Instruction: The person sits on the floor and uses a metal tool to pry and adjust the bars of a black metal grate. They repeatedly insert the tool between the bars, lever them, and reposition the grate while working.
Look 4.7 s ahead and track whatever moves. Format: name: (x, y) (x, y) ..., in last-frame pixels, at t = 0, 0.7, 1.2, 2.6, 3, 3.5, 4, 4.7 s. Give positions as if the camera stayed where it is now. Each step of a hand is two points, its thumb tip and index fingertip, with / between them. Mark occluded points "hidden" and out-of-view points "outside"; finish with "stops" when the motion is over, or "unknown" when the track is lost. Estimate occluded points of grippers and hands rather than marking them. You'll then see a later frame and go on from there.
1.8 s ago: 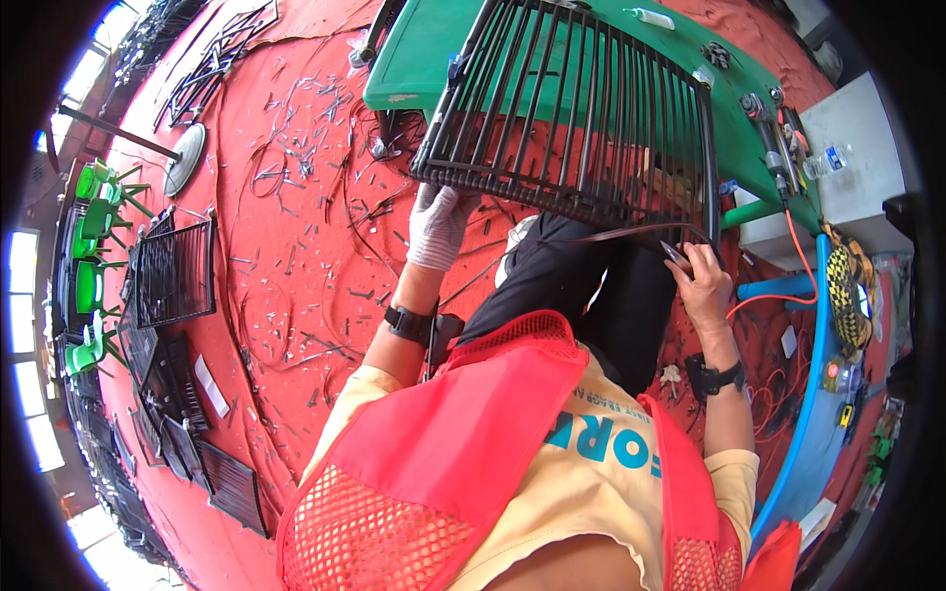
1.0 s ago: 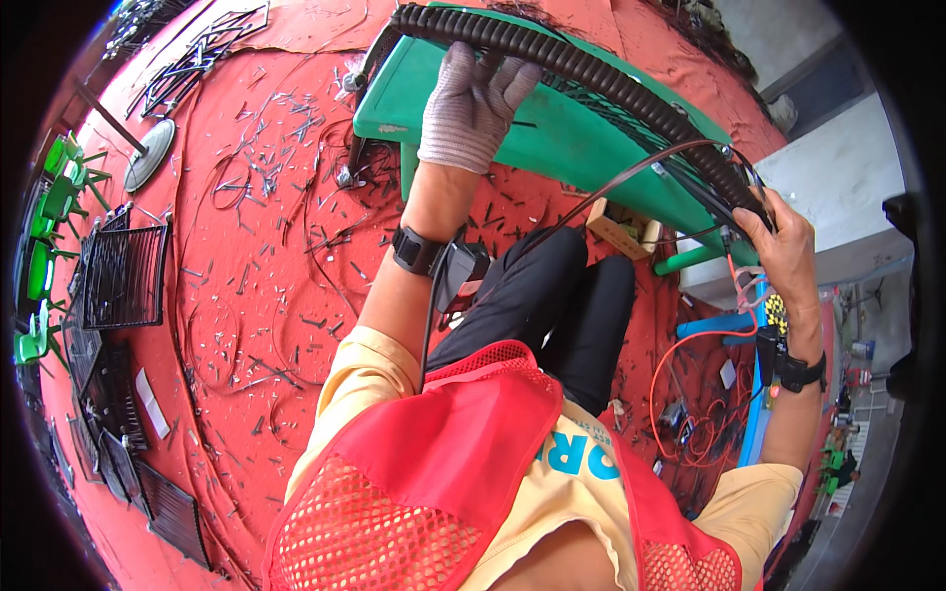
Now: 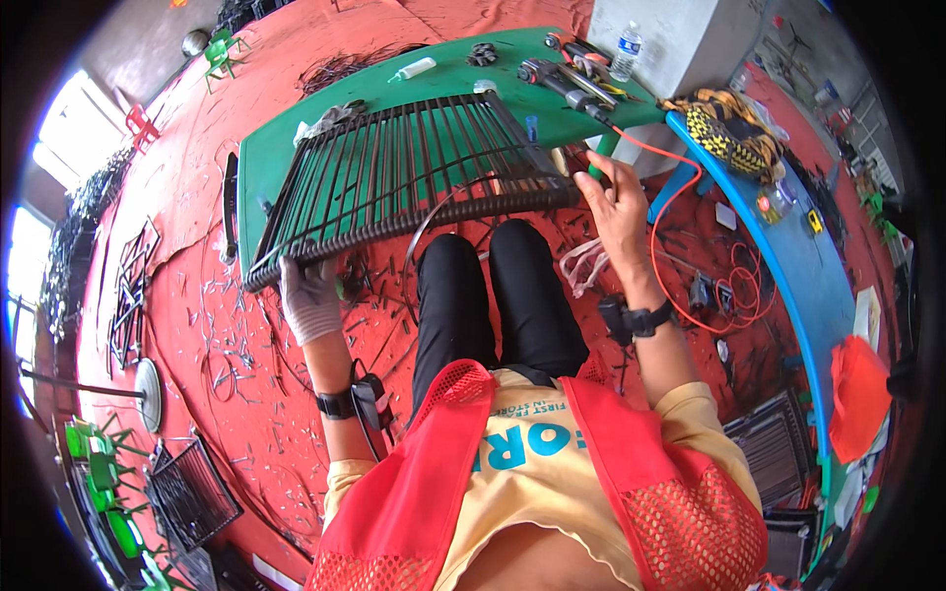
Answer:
black metal grate: (406, 174) (429, 198) (435, 196) (448, 197) (421, 204) (439, 204) (440, 212) (438, 216)
metal scissor-like tool: hidden (585, 244) (550, 250) (683, 292) (777, 240) (459, 300) (443, 271) (439, 283)
long brown wicker strip: (451, 199) (506, 261) (530, 255) (622, 263) hidden hidden hidden hidden
left hand: (280, 260)/(290, 249) (356, 296)/(357, 289) (532, 284)/(547, 239) (540, 294)/(560, 281) (342, 290)/(340, 262) (428, 327)/(418, 308) (426, 322)/(423, 310) (316, 296)/(333, 295)
right hand: (583, 175)/(593, 159) (571, 243)/(566, 251) (549, 259)/(556, 259) (674, 297)/(681, 304) (753, 236)/(744, 228) (479, 303)/(479, 285) (464, 257)/(450, 246) (432, 299)/(436, 312)

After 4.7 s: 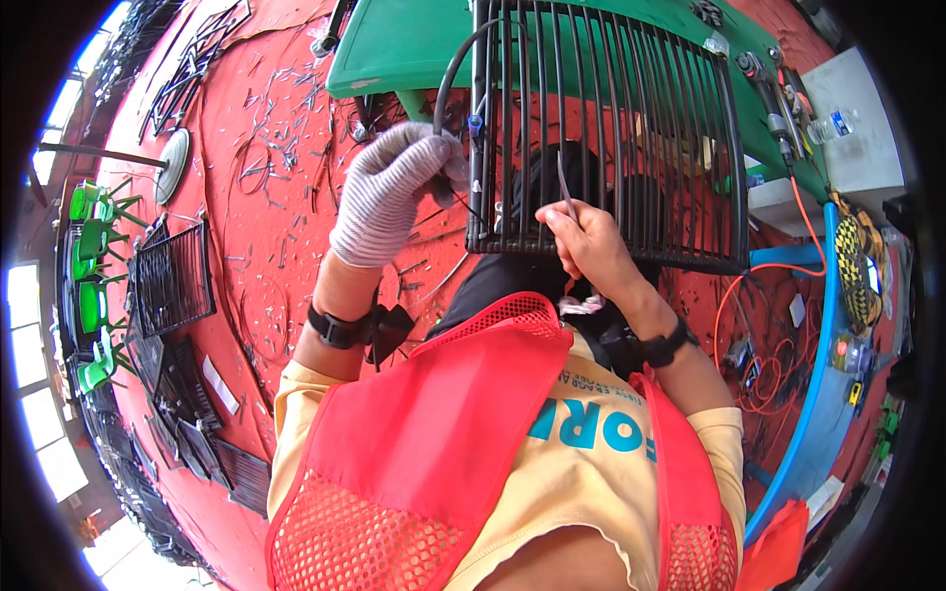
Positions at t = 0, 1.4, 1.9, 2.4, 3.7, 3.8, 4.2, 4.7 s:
black metal grate: (609, 133) (612, 135) (619, 144) (622, 148) (621, 137) (622, 140) (622, 138) (648, 145)
metal scissor-like tool: (566, 199) (509, 176) (548, 161) (550, 195) (530, 176) (524, 180) hidden hidden
left hand: (431, 141)/(450, 150) (500, 207)/(504, 199) (532, 203)/(536, 188) (518, 189)/(521, 176) (500, 195)/(496, 207) (497, 198)/(498, 209) (495, 201)/(499, 204) (517, 201)/(524, 195)
right hand: (550, 211)/(543, 226) (521, 195)/(518, 198) (552, 181)/(553, 187) (543, 202)/(539, 226) (510, 188)/(507, 200) (516, 191)/(509, 189) (519, 206)/(518, 216) (529, 198)/(538, 191)

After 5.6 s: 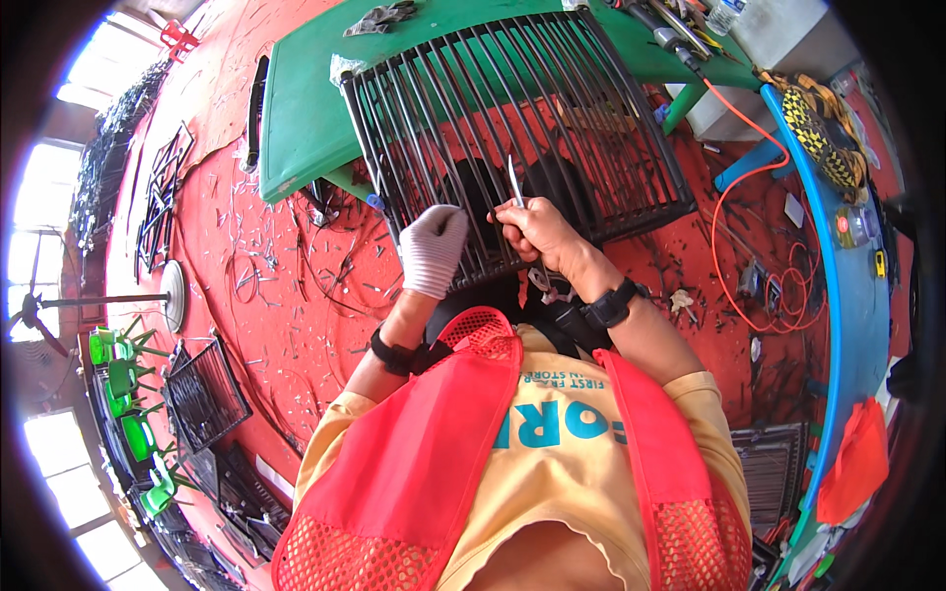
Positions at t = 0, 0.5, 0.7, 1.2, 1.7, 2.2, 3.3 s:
black metal grate: (510, 136) (513, 140) (513, 140) (516, 141) (519, 141) (525, 140) (526, 148)
metal scissor-like tool: (516, 188) (487, 209) (504, 210) (533, 188) (517, 189) hidden (559, 229)
left hand: (460, 213)/(461, 215) (489, 231)/(489, 225) (475, 222)/(470, 209) (488, 189)/(497, 192) (517, 217)/(520, 219) (527, 200)/(534, 200) (536, 286)/(535, 214)
right hand: (499, 209)/(497, 222) (503, 230)/(502, 228) (525, 221)/(533, 216) (526, 201)/(529, 220) (529, 214)/(523, 203) (573, 183)/(569, 160) (572, 244)/(584, 236)

